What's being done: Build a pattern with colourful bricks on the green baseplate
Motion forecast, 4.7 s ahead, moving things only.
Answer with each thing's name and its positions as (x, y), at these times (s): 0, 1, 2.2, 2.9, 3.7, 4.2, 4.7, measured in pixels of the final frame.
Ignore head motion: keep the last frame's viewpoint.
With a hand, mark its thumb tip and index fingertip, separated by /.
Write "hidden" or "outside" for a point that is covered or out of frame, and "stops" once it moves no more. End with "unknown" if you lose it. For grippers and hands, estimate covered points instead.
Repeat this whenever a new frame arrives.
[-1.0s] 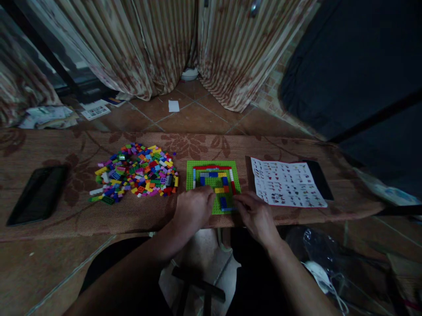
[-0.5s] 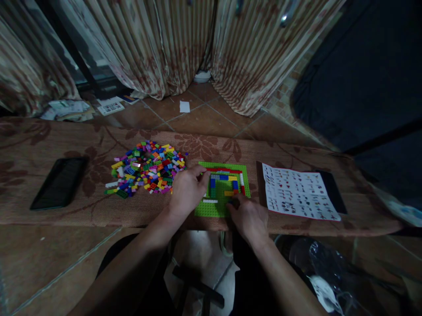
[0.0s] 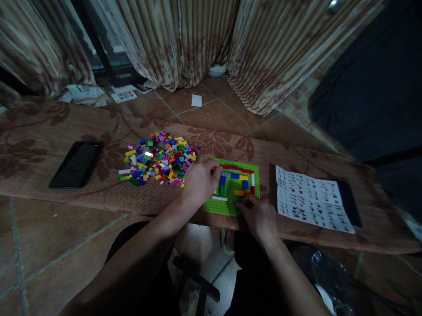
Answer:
left hand: (220, 168)/(221, 172) (213, 162)/(217, 165) (201, 148)/(220, 158) (227, 174)/(226, 181) (233, 167)/(234, 174) (230, 165)/(230, 170) (227, 162)/(227, 167)
right hand: (239, 202)/(241, 206) (247, 198)/(247, 201) (210, 181)/(209, 178) (229, 176)/(223, 174) (268, 165)/(265, 166) (262, 169)/(260, 169) (261, 169)/(256, 167)

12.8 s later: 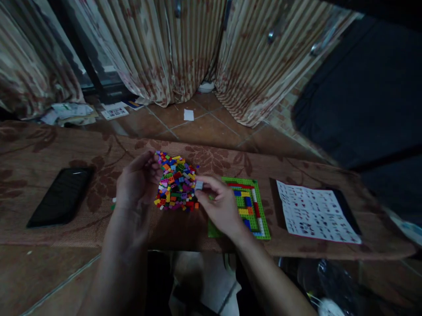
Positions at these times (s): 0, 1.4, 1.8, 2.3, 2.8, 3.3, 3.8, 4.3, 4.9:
small grey brick: (199, 185) (224, 234) (233, 235) (227, 232) (240, 233) (242, 232) (242, 231) stops
left hand: (153, 154)/(154, 153) (180, 159)/(182, 159) (235, 233)/(237, 230) (226, 238)/(224, 235) (242, 240)/(238, 237) (242, 238)/(238, 238) (240, 237)/(236, 237) (238, 234)/(235, 231) (239, 234)/(236, 233)
right hand: (201, 191)/(196, 179) (223, 239)/(227, 231) (277, 244)/(276, 238) (292, 241)/(289, 237) (281, 232)/(274, 223) (280, 233)/(272, 223) stops

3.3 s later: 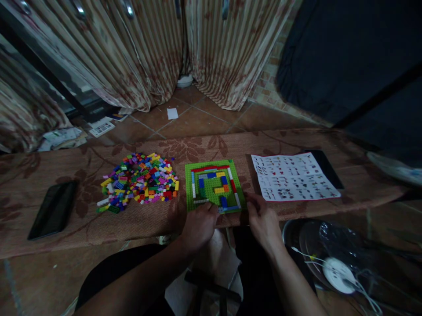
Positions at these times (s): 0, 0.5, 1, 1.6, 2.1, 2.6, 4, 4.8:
right hand: (251, 202)/(247, 196) (249, 202)/(245, 195) (248, 203)/(245, 195) (248, 203)/(244, 195) (247, 203)/(244, 194) (248, 203)/(244, 195) (247, 203)/(244, 195) (224, 212)/(218, 203)

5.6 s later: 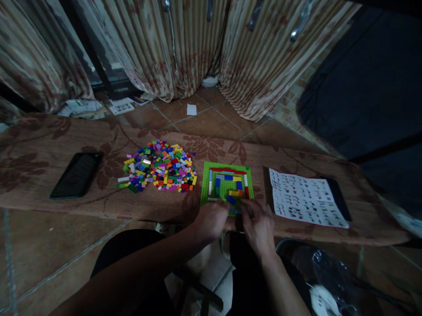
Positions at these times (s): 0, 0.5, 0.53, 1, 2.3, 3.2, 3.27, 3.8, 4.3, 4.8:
right hand: (245, 207)/(241, 201) (232, 202)/(235, 202) (232, 202)/(235, 203) (233, 200)/(238, 207) (237, 201)/(242, 207) (236, 205)/(241, 211) (236, 205)/(241, 211) (236, 204)/(240, 212) (247, 201)/(248, 209) (260, 200)/(257, 205)

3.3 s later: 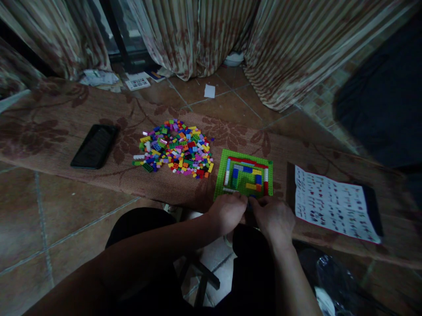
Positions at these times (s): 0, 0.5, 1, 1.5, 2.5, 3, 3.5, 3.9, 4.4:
small grey brick: hidden hidden hidden hidden (254, 204) (261, 207) (253, 195) (240, 197) (246, 204)
left hand: (241, 207)/(241, 206) (241, 207)/(241, 206) (241, 206)/(241, 207) (241, 207)/(240, 207) (250, 208)/(246, 210) (255, 208)/(254, 211) (253, 195)/(245, 196) (240, 201)/(240, 198) (244, 208)/(243, 204)
right hand: (252, 199)/(256, 205) (252, 198)/(255, 206) (267, 196)/(264, 204) (282, 197)/(275, 201) (285, 195)/(276, 198) (266, 208)/(262, 198) (284, 201)/(276, 195) (295, 199)/(287, 196) (289, 199)/(281, 197)

